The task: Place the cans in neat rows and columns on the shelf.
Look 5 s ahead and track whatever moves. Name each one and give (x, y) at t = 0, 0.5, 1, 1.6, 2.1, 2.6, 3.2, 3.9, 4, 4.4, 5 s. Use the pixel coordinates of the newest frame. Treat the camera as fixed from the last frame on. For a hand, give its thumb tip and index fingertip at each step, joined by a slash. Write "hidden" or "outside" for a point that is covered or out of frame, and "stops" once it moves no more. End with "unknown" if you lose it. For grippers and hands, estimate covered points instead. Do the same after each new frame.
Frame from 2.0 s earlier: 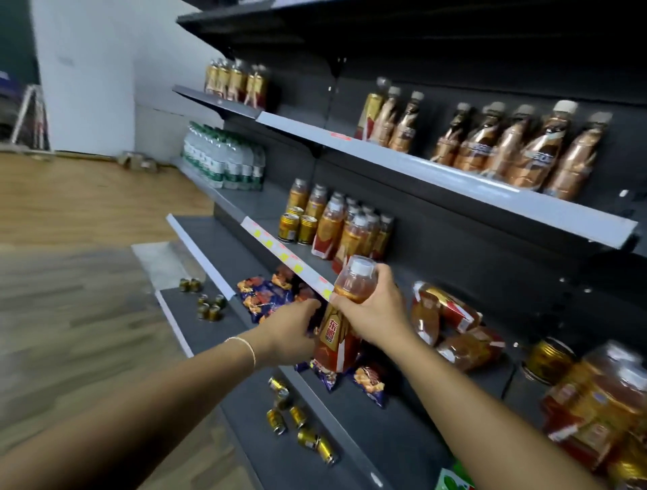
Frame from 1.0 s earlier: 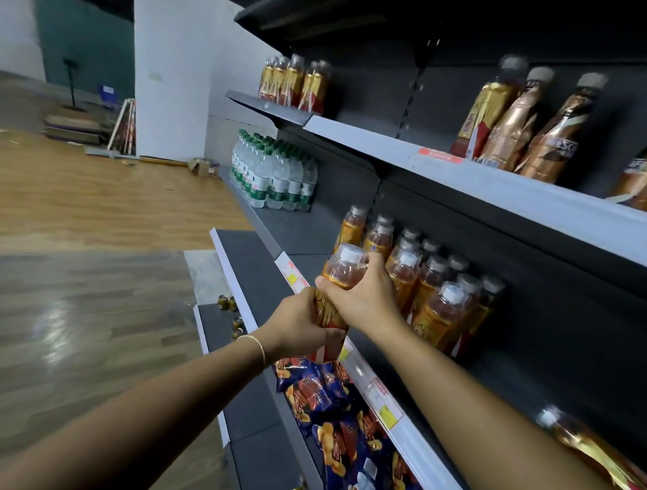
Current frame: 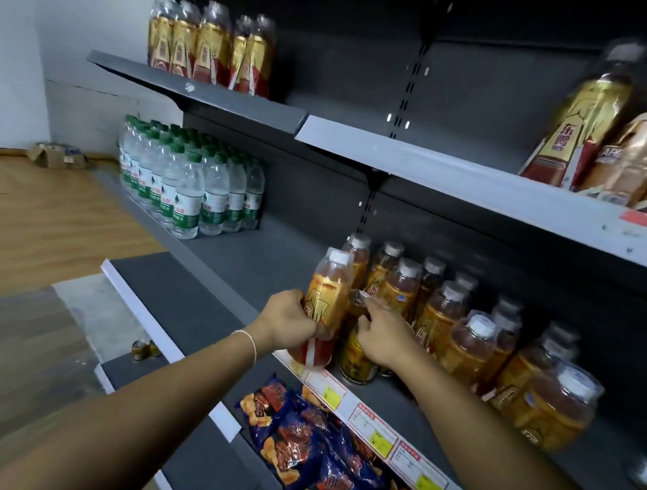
orange drink bottle with clear cap: (323, 307) (328, 285) stops
small gold can: (357, 359) (357, 359) (357, 359) (364, 343) (359, 341) (436, 384) hidden hidden hidden hidden hidden
left hand: (333, 331)/(313, 318) (333, 312)/(317, 288) (334, 308)/(315, 280) (371, 369)/(367, 328) (364, 366)/(356, 326) (451, 417)/(432, 351) unknown
right hand: (361, 314)/(366, 295) (365, 313)/(367, 297) (364, 314)/(367, 297) (363, 316)/(366, 301) (381, 322)/(378, 308) (486, 403)/(471, 375) unknown

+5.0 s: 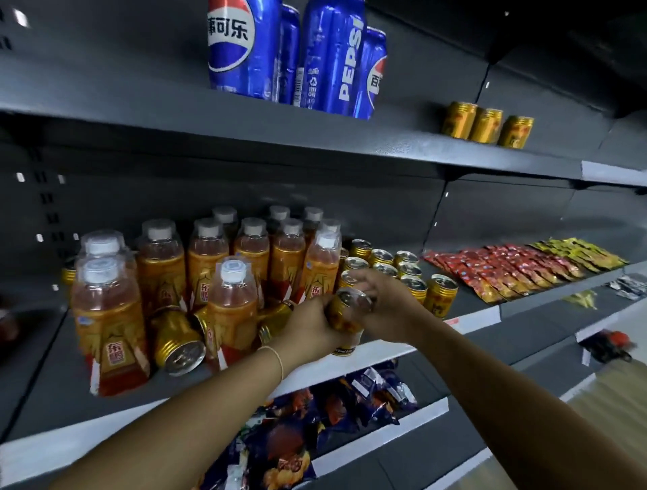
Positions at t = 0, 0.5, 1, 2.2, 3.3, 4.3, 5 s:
orange drink bottle with clear cap: (319, 269) (319, 269) (319, 269) (323, 246) outside hidden hidden
left hand: (362, 337)/(353, 309) (321, 315)/(329, 295) (319, 308)/(319, 282) (317, 306)/(313, 269) unknown
right hand: (346, 310)/(343, 288) (338, 302)/(344, 270) (334, 302)/(341, 278) (306, 244)/(331, 193) unknown

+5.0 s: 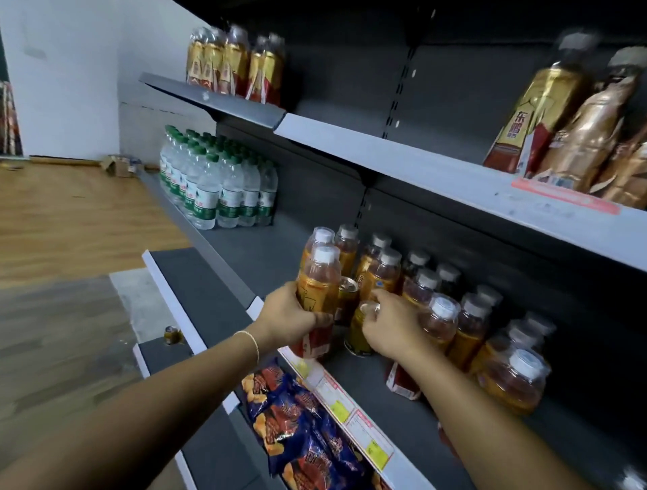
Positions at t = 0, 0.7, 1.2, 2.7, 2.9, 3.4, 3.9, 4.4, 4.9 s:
orange drink bottle with clear cap: (316, 301) (315, 287) (313, 284) (309, 286) (309, 286) (309, 286) hidden hidden hidden
small gold can: (362, 329) (362, 329) (362, 329) (377, 323) (378, 323) (463, 428) hidden hidden hidden
left hand: (332, 316)/(312, 302) (323, 302)/(307, 279) (311, 325)/(296, 283) (381, 336)/(369, 295) (383, 339)/(371, 300) (489, 457)/(463, 385) unknown
right hand: (369, 308)/(371, 291) (348, 333)/(364, 296) (350, 339)/(364, 300) (416, 307)/(432, 288) (416, 297)/(432, 276) outside/(585, 434) unknown

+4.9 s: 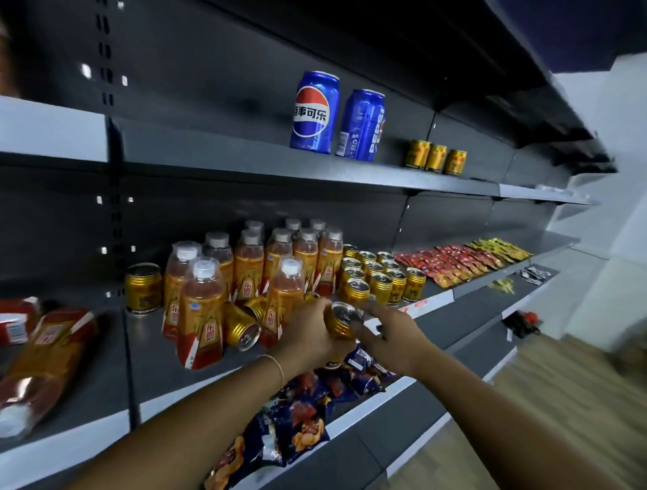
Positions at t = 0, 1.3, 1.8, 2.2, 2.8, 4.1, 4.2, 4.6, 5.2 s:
small gold can: (341, 325) (331, 291) (335, 290) (335, 290) (335, 290) hidden hidden hidden hidden
orange drink bottle with clear cap: (329, 262) (329, 262) (329, 262) (327, 254) (348, 237) outside outside hidden hidden
left hand: (362, 344)/(346, 313) (337, 303)/(320, 276) (338, 292)/(327, 266) (337, 281)/(328, 258) (350, 283)/(338, 257) outside outside unknown
right hand: (351, 321)/(350, 304) (323, 280)/(321, 266) (336, 253)/(343, 257) (323, 259)/(333, 244) (346, 244)/(355, 213) unknown

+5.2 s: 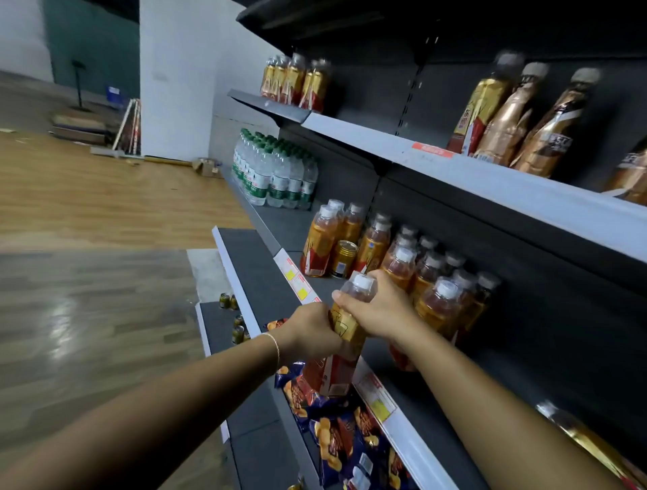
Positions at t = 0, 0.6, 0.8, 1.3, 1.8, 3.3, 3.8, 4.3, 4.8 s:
orange drink bottle with clear cap: (344, 334) (346, 278) (352, 269) (367, 264) stops
left hand: (355, 350)/(343, 332) (357, 287)/(349, 282) (360, 284)/(351, 271) (370, 281)/(366, 257) (363, 280)/(365, 258) (310, 272)/(322, 267) (316, 269)/(328, 264) (351, 266)/(359, 239) (355, 261)/(361, 243)
right hand: (332, 290)/(358, 276) (388, 249)/(401, 240) (388, 247)/(405, 238) (387, 249)/(400, 231) (373, 247)/(399, 230) (359, 253)/(384, 220) stops

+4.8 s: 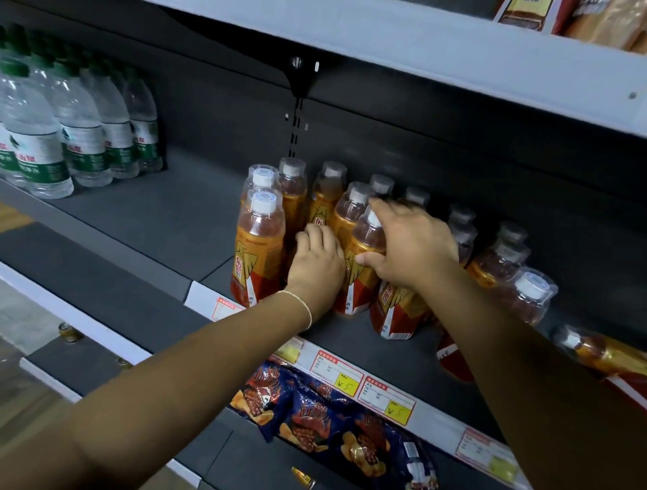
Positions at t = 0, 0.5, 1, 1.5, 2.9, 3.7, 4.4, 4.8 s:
left hand: (334, 260)/(328, 228) (341, 301)/(336, 250) (406, 336)/(383, 282) outside unknown
right hand: (352, 251)/(372, 190) (365, 244)/(377, 194) (439, 249)/(424, 210) outside unknown

